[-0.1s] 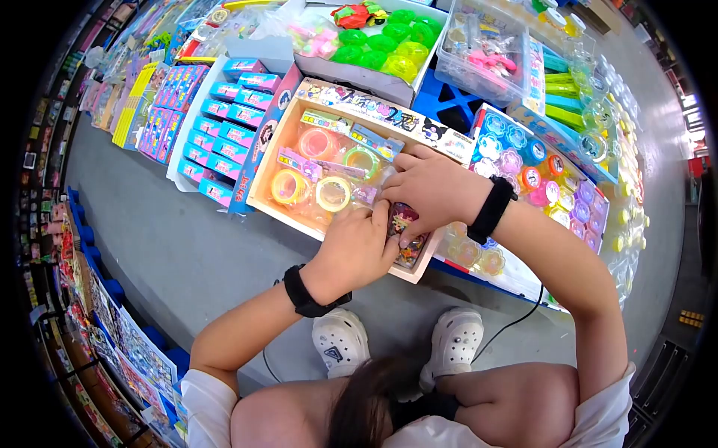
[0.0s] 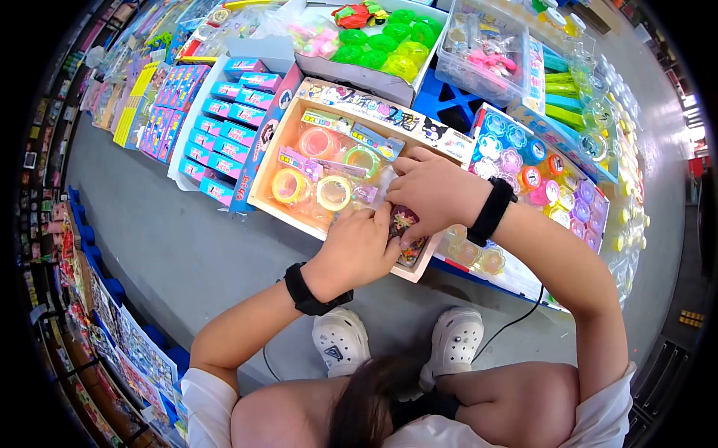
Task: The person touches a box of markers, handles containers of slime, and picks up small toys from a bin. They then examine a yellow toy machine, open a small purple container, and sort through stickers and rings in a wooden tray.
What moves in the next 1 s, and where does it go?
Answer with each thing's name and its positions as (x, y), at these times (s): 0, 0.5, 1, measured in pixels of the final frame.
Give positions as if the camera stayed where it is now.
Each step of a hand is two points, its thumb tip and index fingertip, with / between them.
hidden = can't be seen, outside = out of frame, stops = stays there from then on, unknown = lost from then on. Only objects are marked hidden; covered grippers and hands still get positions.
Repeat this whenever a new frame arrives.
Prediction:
left hand: (393, 241)/(384, 210) (395, 242)/(381, 212) (392, 243)/(384, 225)

